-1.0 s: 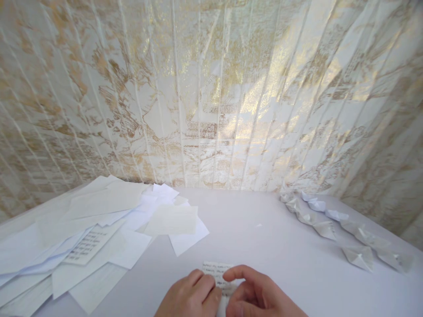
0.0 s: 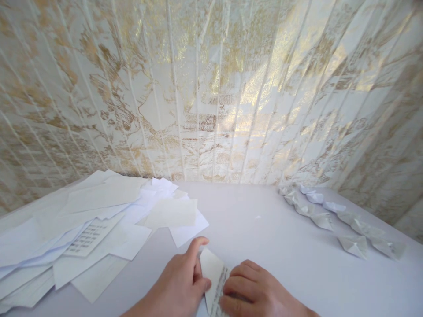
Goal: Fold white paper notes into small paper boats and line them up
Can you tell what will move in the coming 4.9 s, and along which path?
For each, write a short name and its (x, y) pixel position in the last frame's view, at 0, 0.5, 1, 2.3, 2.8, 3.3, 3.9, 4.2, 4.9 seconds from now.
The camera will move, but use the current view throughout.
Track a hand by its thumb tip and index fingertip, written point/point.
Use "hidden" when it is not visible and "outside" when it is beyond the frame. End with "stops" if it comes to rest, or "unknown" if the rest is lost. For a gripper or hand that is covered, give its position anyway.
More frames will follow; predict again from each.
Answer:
folded white paper note with handwriting: (215, 282) (218, 283) (219, 282) (220, 280) (223, 281) (224, 282) (224, 281) (225, 274) (226, 276)
left hand: (201, 283)/(209, 246) (201, 306)/(209, 308) (207, 307)/(207, 312) (215, 302)/(210, 306) (215, 305)/(212, 305) (201, 314)/(211, 293) (199, 310)/(216, 261) (206, 293)/(207, 238) (219, 286)/(215, 286)
right hand: (224, 312)/(225, 307) (228, 294)/(229, 311) (235, 289)/(236, 298) (234, 287)/(234, 296) (246, 291)/(239, 284) (252, 292)/(243, 282) (236, 297)/(233, 280) (231, 295)/(229, 265) (227, 273)/(229, 294)

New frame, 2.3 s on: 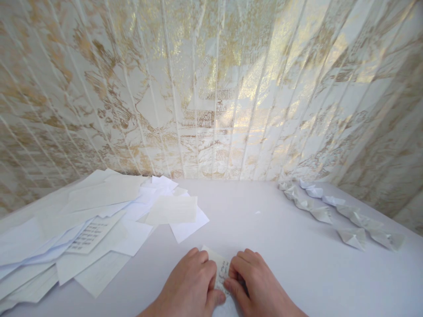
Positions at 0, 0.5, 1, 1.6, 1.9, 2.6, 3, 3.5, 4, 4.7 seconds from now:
folded white paper note with handwriting: (220, 274) (223, 274) (225, 275) (225, 275) (225, 268) (226, 270) (224, 266) (215, 286) (217, 274) (219, 271)
left hand: (215, 294)/(211, 298) (215, 297)/(212, 297) (202, 306)/(212, 286) (200, 302)/(216, 256) (206, 286)/(207, 233) (219, 279)/(215, 279) (218, 269)/(208, 279) (215, 275)/(200, 281) (216, 287)/(218, 271) (212, 295)/(221, 273)
right hand: (234, 279)/(234, 288) (246, 283)/(239, 277) (252, 284)/(243, 275) (236, 289)/(233, 273) (231, 288)/(229, 259) (227, 266)/(230, 286) (230, 261)/(238, 280) (237, 275)/(223, 256) (241, 283)/(228, 298) (235, 284)/(232, 287)

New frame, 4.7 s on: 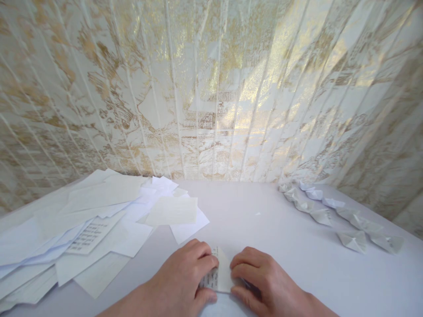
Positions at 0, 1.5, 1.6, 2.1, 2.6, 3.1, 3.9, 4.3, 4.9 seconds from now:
left hand: (212, 297)/(221, 275) (212, 290)/(221, 280) (212, 289)/(221, 279) (212, 286)/(220, 278) (213, 283)/(217, 281) (212, 281)/(215, 281) (204, 270)/(207, 283) (200, 267)/(197, 278) (214, 270)/(203, 273)
right hand: (235, 286)/(232, 290) (233, 281)/(235, 287) (234, 282)/(236, 288) (228, 288)/(236, 294) (227, 284)/(235, 294) (222, 283)/(232, 292) (230, 275)/(227, 287) (234, 265)/(236, 278) (234, 263)/(237, 276)

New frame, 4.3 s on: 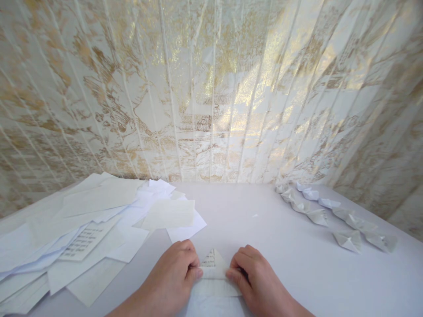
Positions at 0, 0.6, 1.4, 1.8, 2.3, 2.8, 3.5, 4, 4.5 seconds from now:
folded white paper note with handwriting: (215, 274) (215, 275) (216, 275) (216, 275) (220, 274) (221, 276) (219, 283) (221, 261) (219, 260)
left hand: (197, 271)/(194, 282) (211, 274)/(200, 277) (205, 265)/(196, 276) (190, 269)/(190, 269) (196, 273)/(200, 269) (201, 277)/(202, 276) (208, 288)/(205, 290) (219, 264)/(214, 268) (221, 267)/(221, 260)
right hand: (232, 268)/(234, 281) (232, 266)/(234, 279) (235, 266)/(239, 280) (240, 268)/(239, 275) (241, 262)/(237, 269) (236, 283)/(236, 272) (230, 289)/(225, 293) (231, 284)/(231, 277) unknown

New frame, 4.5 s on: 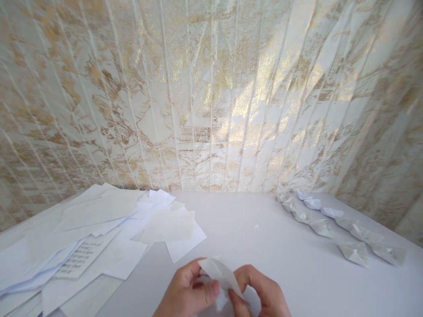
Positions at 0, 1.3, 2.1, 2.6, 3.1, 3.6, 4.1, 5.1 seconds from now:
left hand: (221, 284)/(221, 276) (201, 286)/(208, 297) (203, 276)/(203, 289) (203, 273)/(202, 286) (204, 276)/(203, 287) (200, 279)/(207, 273) (207, 298)/(228, 300) (178, 291)/(202, 301)

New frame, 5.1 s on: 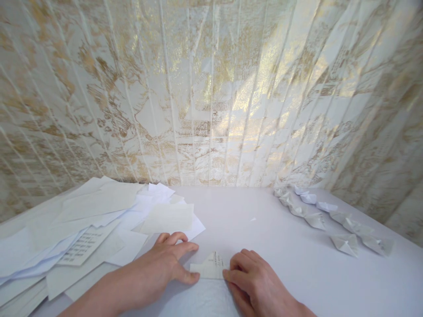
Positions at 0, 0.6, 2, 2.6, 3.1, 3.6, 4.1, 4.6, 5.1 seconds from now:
folded white paper note with handwriting: (214, 268) (216, 266) (215, 259) (218, 267) (222, 265) (217, 275) (213, 283) (212, 283) (210, 281)
left hand: (178, 278)/(201, 287) (201, 274)/(206, 264) (214, 252)/(214, 270) (223, 264)/(219, 277) (220, 260)/(216, 276) unknown
right hand: (234, 279)/(227, 290) (232, 277)/(227, 272) (230, 274)/(232, 279) (222, 269)/(218, 283) (227, 264)/(232, 284) (226, 281)/(230, 298) (219, 297)/(222, 298) (221, 296)/(222, 292) (222, 298)/(222, 294)

